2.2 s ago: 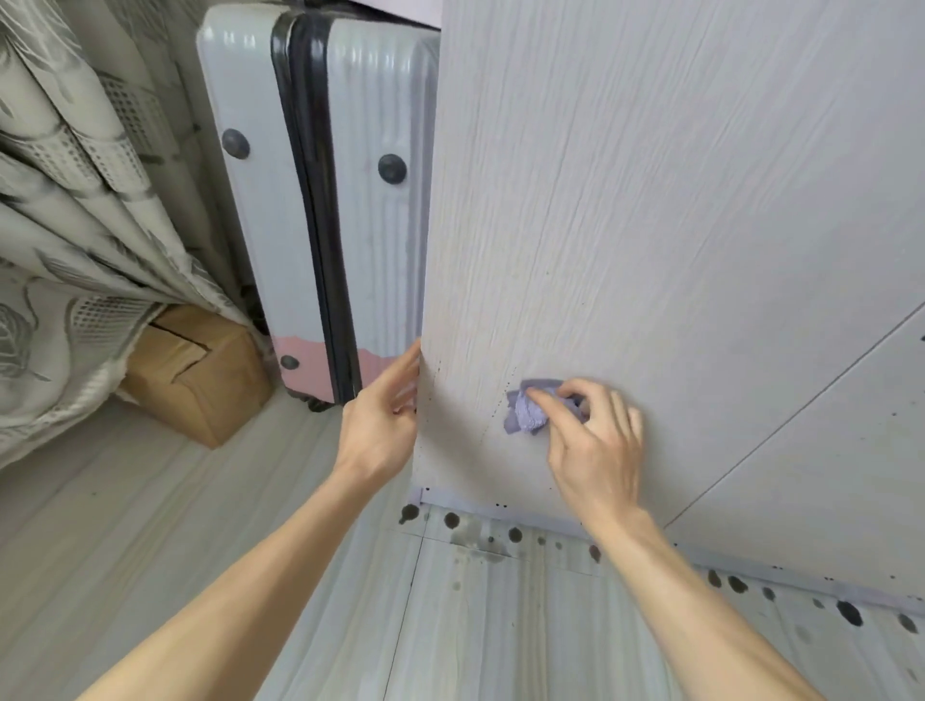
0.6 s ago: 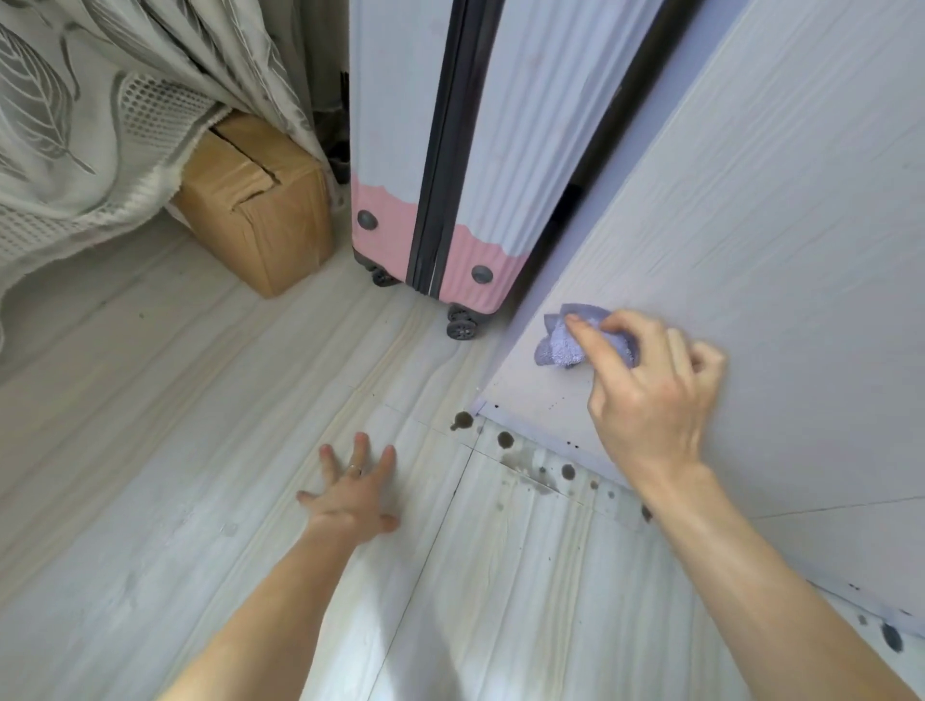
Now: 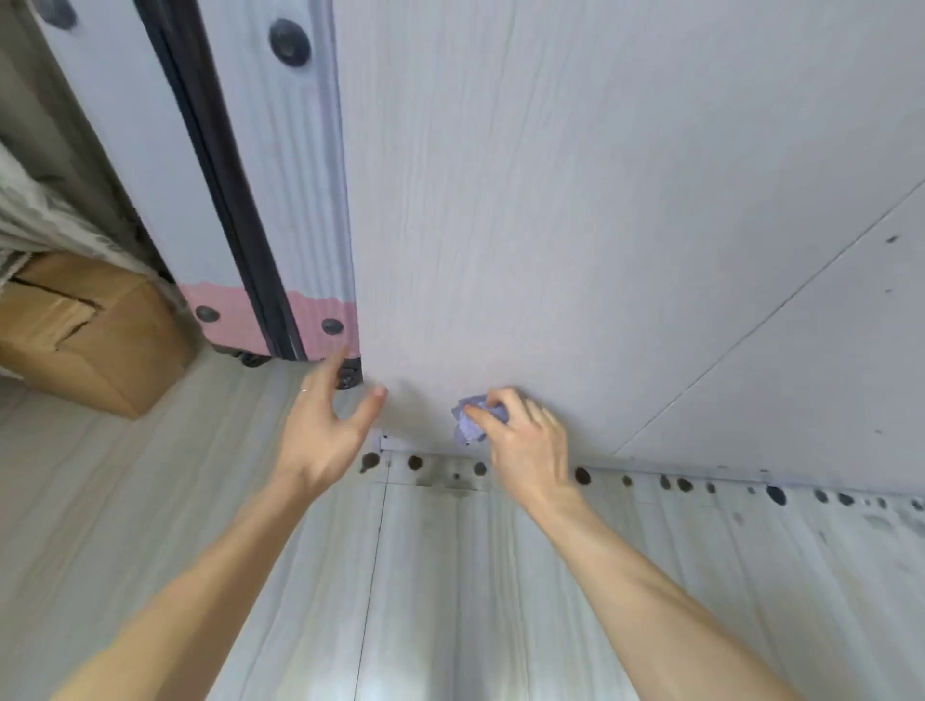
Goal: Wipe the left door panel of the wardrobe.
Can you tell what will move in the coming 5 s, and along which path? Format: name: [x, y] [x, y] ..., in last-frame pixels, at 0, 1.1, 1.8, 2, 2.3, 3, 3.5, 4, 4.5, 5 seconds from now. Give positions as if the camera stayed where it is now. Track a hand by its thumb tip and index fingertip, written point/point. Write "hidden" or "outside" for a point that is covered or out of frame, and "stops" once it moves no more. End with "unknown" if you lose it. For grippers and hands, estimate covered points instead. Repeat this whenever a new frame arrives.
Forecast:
purple cleaning cloth: [474, 418] [625, 427] [624, 454] [615, 458] [519, 451] [524, 445] [484, 427] [546, 441] [484, 446] [400, 419]
left hand: [383, 384]/[349, 342] [418, 328]/[358, 325] [424, 327]/[364, 324] [419, 326]/[360, 325] [420, 324]/[362, 326] [420, 328]/[363, 324] [419, 329]/[363, 328] [403, 331]/[362, 322] [394, 337]/[365, 324] [338, 394]/[339, 369]
right hand: [497, 443]/[470, 412] [626, 439]/[640, 415] [634, 461]/[648, 441] [616, 464]/[634, 444] [531, 448]/[544, 439] [529, 452]/[545, 431] [486, 425]/[505, 411] [549, 446]/[563, 430] [491, 440]/[503, 428] [399, 416]/[416, 404]

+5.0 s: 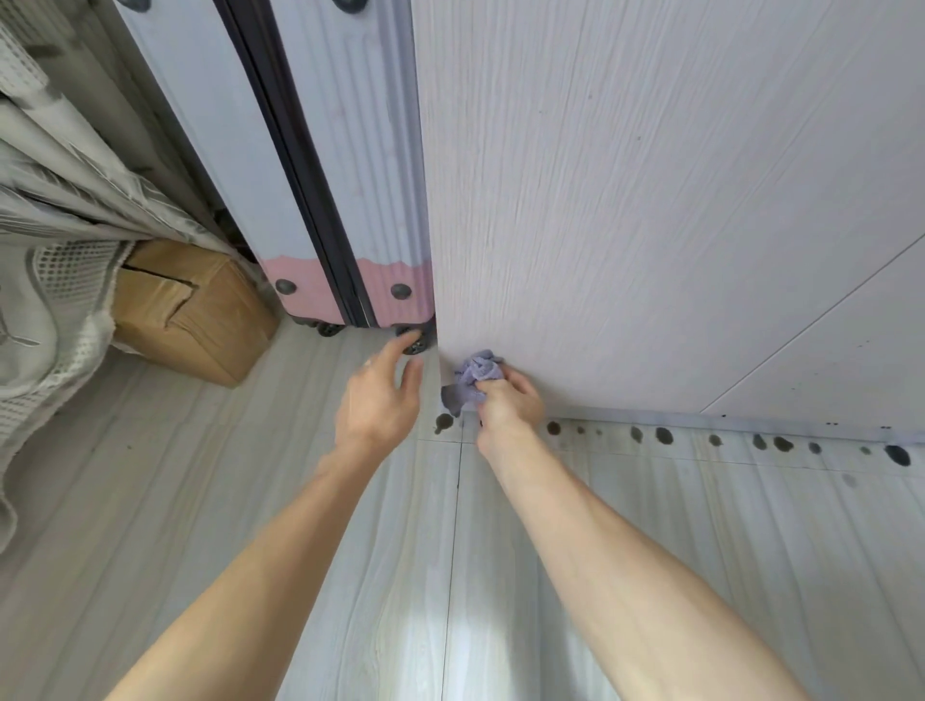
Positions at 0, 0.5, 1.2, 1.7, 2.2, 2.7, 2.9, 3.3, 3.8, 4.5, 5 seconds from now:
purple cleaning cloth: [474, 380] [499, 361] [509, 419] [515, 405] [549, 413] [619, 426] [675, 433] [622, 422] [618, 426] [550, 420] [489, 418]
left hand: [415, 356]/[413, 332] [398, 550]/[374, 488] [392, 563]/[373, 487] [399, 565]/[373, 488] [405, 568]/[373, 484] [478, 557]/[423, 504] [490, 565]/[428, 499] [491, 573]/[429, 498] [469, 573]/[428, 494] [458, 569]/[421, 489] [457, 568]/[420, 489]
right hand: [473, 377]/[490, 364] [512, 372]/[506, 346] [511, 422]/[525, 404] [511, 410]/[531, 394] [554, 417]/[562, 404] [618, 425]/[627, 414] [680, 438]/[687, 430] [625, 423]/[636, 412] [625, 429]/[636, 419] [552, 429]/[555, 413] [493, 424]/[495, 414]

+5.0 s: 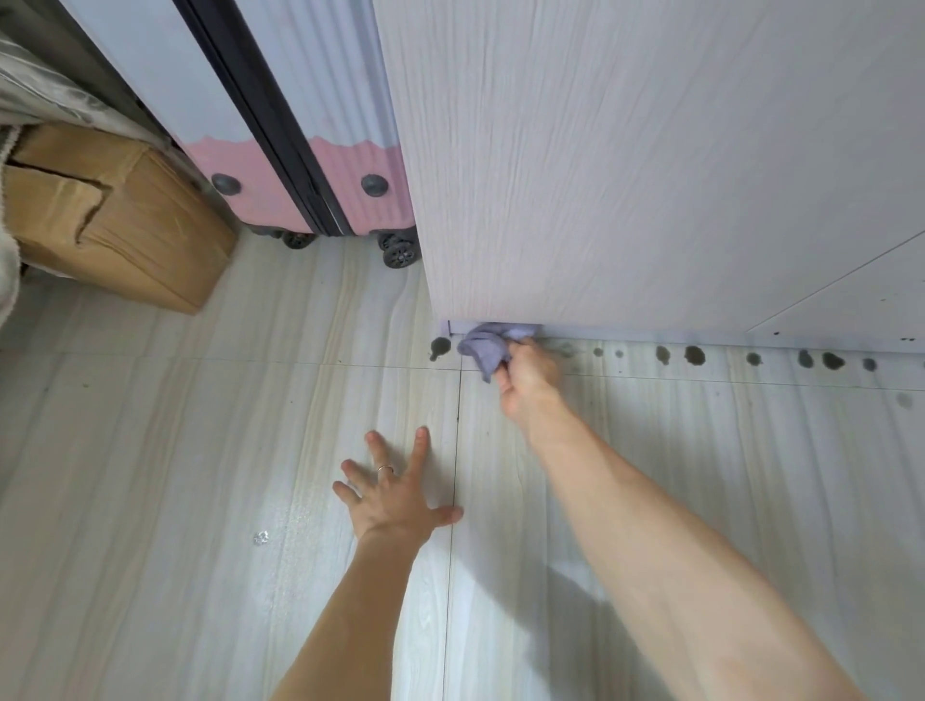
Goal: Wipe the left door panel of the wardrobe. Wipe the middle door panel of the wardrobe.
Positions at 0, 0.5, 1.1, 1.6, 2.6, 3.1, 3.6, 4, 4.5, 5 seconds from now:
purple cleaning cloth: [493, 344] [541, 346] [611, 353] [618, 410] hidden hidden hidden hidden hidden hidden
left hand: [460, 506]/[416, 425] [458, 508]/[416, 426] [457, 509]/[416, 422] [484, 466]/[470, 440] unknown
right hand: [497, 350]/[500, 339] [549, 351]/[548, 343] [618, 349]/[623, 336] [624, 401]/[619, 381] unknown

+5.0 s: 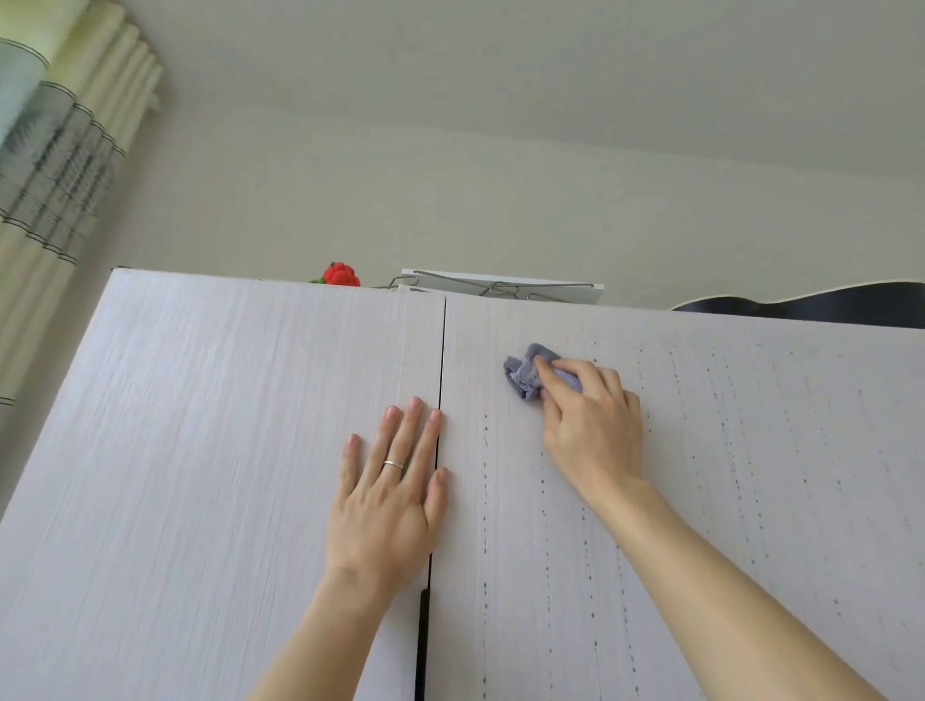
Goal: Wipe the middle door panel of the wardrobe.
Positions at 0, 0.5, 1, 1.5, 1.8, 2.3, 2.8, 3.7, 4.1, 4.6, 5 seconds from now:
purple cleaning cloth: [535, 373] [573, 394] [615, 335] [638, 320] [603, 386] [665, 394] [627, 352] [621, 400] [546, 378] [492, 373] [505, 407]
left hand: [433, 469]/[426, 413] [432, 468]/[426, 414] [431, 475]/[431, 421] [433, 469]/[432, 419] [439, 467]/[434, 411] [450, 470]/[438, 414] [455, 473]/[439, 416] [450, 489]/[437, 430] [441, 497]/[430, 436] [439, 501]/[426, 444] [435, 506]/[426, 449]
right hand: [553, 397]/[543, 365] [592, 420]/[585, 386] [622, 357]/[621, 332] [648, 337]/[641, 316] [620, 402]/[607, 378] [677, 417]/[669, 393] [641, 369]/[629, 346] [636, 424]/[625, 395] [556, 399]/[549, 373] [502, 392]/[493, 362] [529, 420]/[509, 393]

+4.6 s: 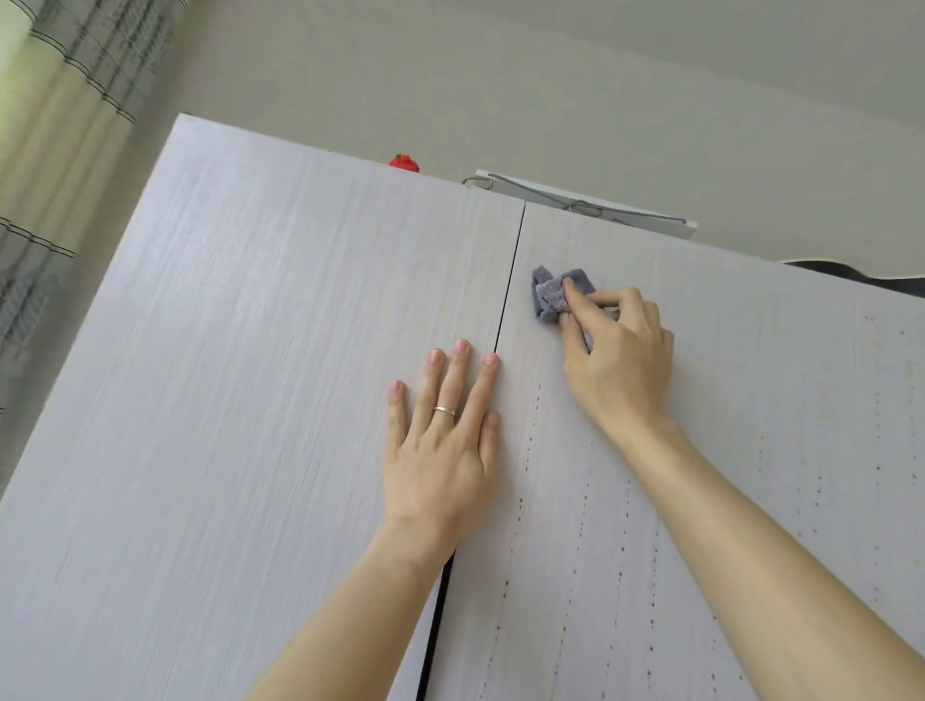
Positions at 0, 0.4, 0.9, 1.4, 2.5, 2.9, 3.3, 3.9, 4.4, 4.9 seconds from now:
purple cleaning cloth: [562, 295] [569, 332] [639, 374] [733, 408] [803, 445] [739, 485] [643, 510] [625, 416] [577, 435] [523, 442]
left hand: [485, 413]/[481, 356] [481, 418]/[479, 360] [487, 418]/[486, 363] [480, 447]/[480, 389] [465, 465]/[469, 405] [465, 467]/[470, 408] [467, 493]/[457, 431] [442, 570]/[436, 501] [438, 586]/[432, 517] [435, 590]/[430, 522]
right hand: [570, 316]/[565, 283] [593, 351]/[577, 319] [676, 409]/[648, 376] [773, 427]/[735, 401] [836, 483]/[803, 445] [759, 513]/[744, 478] [680, 531]/[648, 496] [654, 439]/[629, 407] [607, 453]/[579, 422] [560, 454]/[531, 428]

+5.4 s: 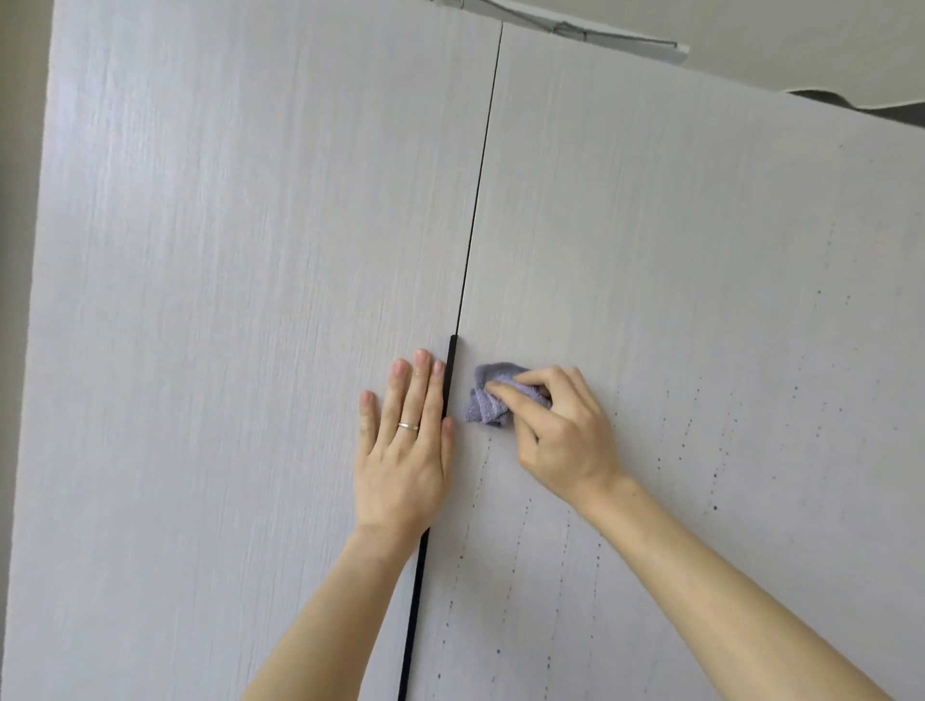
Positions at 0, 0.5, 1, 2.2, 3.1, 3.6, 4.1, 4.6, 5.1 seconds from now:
purple cleaning cloth: [499, 395] [543, 423] [619, 392] [685, 434] [715, 470] [649, 555] [606, 503] [559, 460] [530, 400]
right hand: [532, 396]/[500, 376] [573, 430]/[547, 408] [647, 407]/[632, 380] [703, 454]/[693, 424] [737, 494]/[716, 463] [677, 573]/[650, 546] [638, 521]/[614, 494] [589, 482]/[566, 453] [556, 426]/[537, 392]

